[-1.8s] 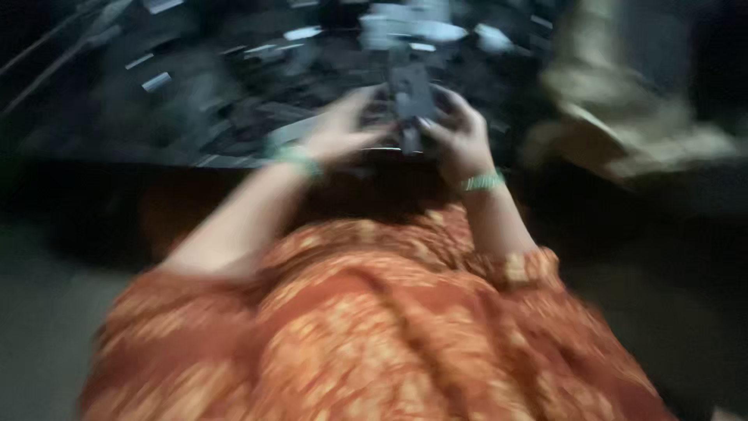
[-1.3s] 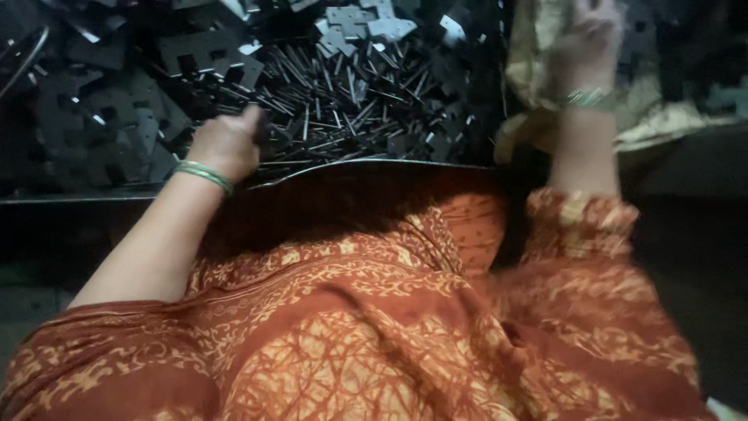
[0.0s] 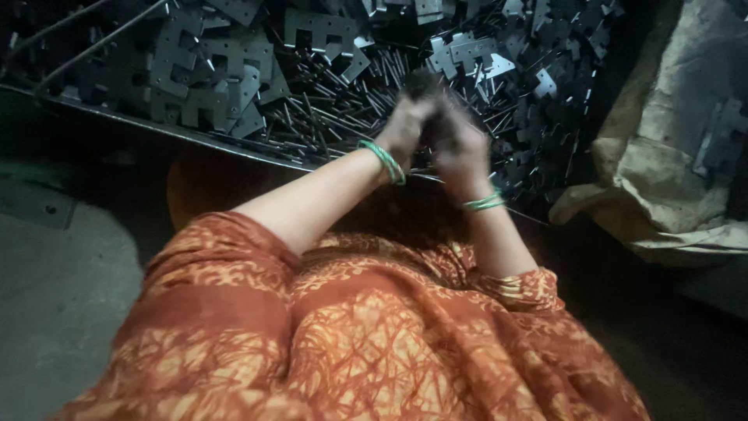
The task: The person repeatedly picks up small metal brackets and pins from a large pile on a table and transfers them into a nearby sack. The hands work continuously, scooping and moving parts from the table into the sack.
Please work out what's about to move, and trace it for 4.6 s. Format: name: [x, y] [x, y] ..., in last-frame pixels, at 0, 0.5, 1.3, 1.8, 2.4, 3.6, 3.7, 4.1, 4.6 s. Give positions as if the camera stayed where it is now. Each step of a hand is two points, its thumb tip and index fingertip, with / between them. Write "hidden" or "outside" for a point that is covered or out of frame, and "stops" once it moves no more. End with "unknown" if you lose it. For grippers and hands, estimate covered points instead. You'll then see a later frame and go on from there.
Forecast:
dark metal hinge plates: [427, 99] [685, 107] hidden hidden hidden hidden hidden hidden hidden
notched metal hinge plate: hidden hidden hidden [257, 35] [417, 128] hidden hidden hidden hidden
shiny notched hinge plate: hidden hidden hidden hidden hidden [427, 62] [427, 62] [321, 29] outside
left hand: [447, 96]/[447, 89] [337, 101]/[352, 63] [364, 116]/[396, 111] outside [417, 71]/[440, 93] [370, 123]/[365, 83] [373, 120]/[381, 99] outside [365, 20]/[369, 12]
right hand: [447, 128]/[452, 96] [683, 114]/[705, 90] [484, 94]/[485, 78] [423, 63]/[426, 33] [428, 145]/[430, 111] [465, 67]/[481, 29] [436, 62]/[469, 32] [479, 114]/[476, 103] [480, 136]/[497, 123]

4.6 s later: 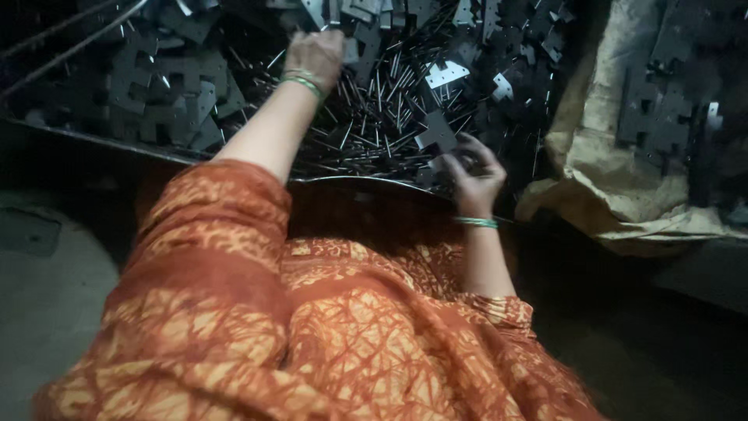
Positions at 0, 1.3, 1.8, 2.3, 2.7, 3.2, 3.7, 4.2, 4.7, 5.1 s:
U-shaped metal rod tool: [64, 41] [64, 41] [64, 41] [210, 29] [286, 83] [204, 3] [384, 93] [477, 41] [467, 119] [463, 161]
notched metal hinge plate: [438, 132] [671, 119] hidden hidden hidden hidden hidden hidden hidden hidden
left hand: [328, 50]/[332, 42] [346, 133]/[336, 109] [400, 83]/[389, 53] [237, 29]/[236, 35] [330, 81]/[335, 73] [250, 48]/[200, 3] [251, 47]/[211, 9] [251, 47]/[228, 21] [303, 71]/[281, 52] [401, 162]/[398, 103]
right hand: [448, 160]/[462, 146] [646, 75]/[660, 69] [504, 110]/[513, 100] [488, 123]/[493, 111] [372, 123]/[358, 107] [270, 40]/outside [427, 143]/[425, 88] [466, 80]/[496, 62] [482, 154]/[484, 138] [460, 215]/[489, 164]

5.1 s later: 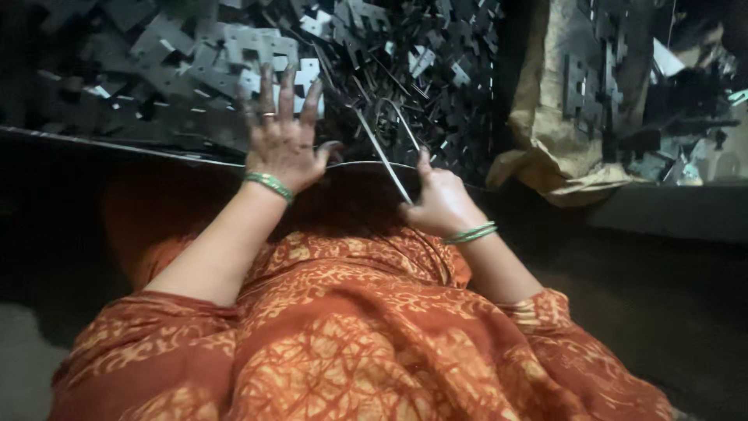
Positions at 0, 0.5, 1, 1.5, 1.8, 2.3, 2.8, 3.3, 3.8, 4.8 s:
U-shaped metal rod tool: [392, 146] [522, 66] [498, 84] [446, 151] [414, 139] [488, 118] [460, 131] hidden hidden hidden
bunch of metal hinge plates: hidden hidden hidden [405, 103] [371, 121] [363, 122] stops
handful of metal brackets: hidden hidden hidden hidden hidden hidden hidden hidden [518, 48] [444, 74]
left hand: [333, 150]/[316, 85] [331, 132]/[312, 77] [334, 122]/[324, 79] [331, 135]/[315, 86] [330, 141]/[310, 86] [333, 139]/[318, 102] [338, 140]/[314, 107] [318, 148]/[316, 131] [326, 142]/[315, 122] [327, 133]/[309, 115]
right hand: [402, 203]/[428, 143] [478, 97]/[507, 104] [477, 108]/[484, 118] [443, 201]/[441, 153] [425, 185]/[431, 133] [474, 151]/[485, 150] [454, 169]/[476, 151] [431, 116]/[422, 90] [509, 58]/[521, 40] [428, 71]/[443, 60]

